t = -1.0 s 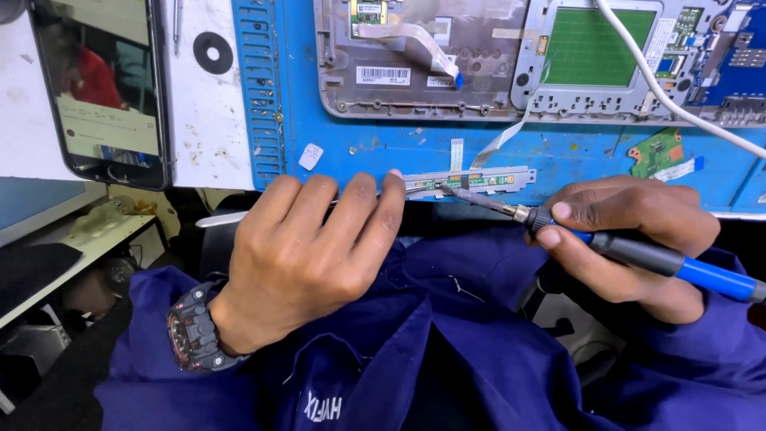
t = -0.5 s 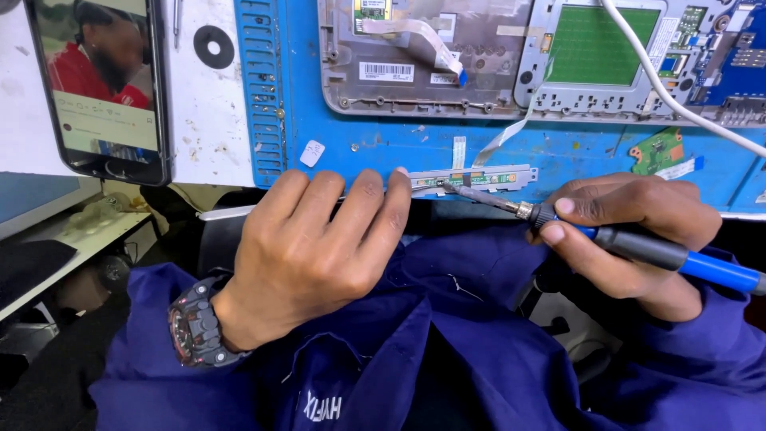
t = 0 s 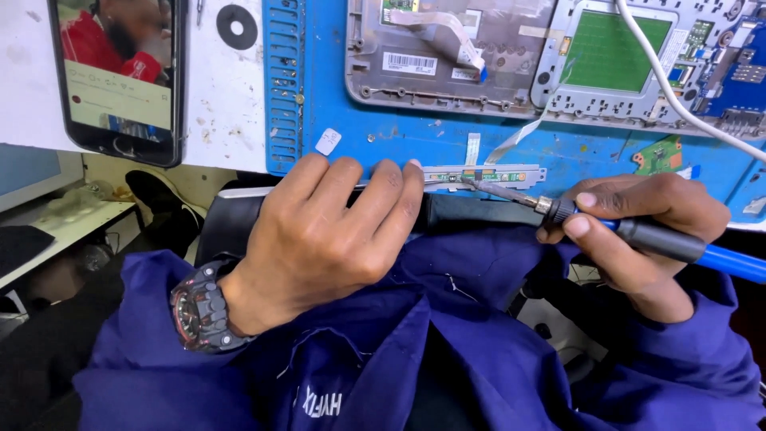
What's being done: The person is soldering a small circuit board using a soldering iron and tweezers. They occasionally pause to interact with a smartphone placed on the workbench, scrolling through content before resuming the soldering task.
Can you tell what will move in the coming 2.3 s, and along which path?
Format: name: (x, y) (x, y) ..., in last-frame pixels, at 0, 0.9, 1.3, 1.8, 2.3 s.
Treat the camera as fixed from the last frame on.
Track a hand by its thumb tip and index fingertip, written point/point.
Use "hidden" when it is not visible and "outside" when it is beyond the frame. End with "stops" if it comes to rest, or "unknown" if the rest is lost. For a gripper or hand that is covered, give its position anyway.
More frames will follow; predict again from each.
blue and black soldering iron: (630, 230) (615, 238) stops
left hand: (405, 167)/(405, 173) (397, 154)/(373, 199) (399, 161)/(379, 187) stops
right hand: (569, 210)/(588, 204) (558, 220)/(583, 211) (555, 221)/(581, 212) (558, 217)/(584, 209) (560, 216)/(585, 210)

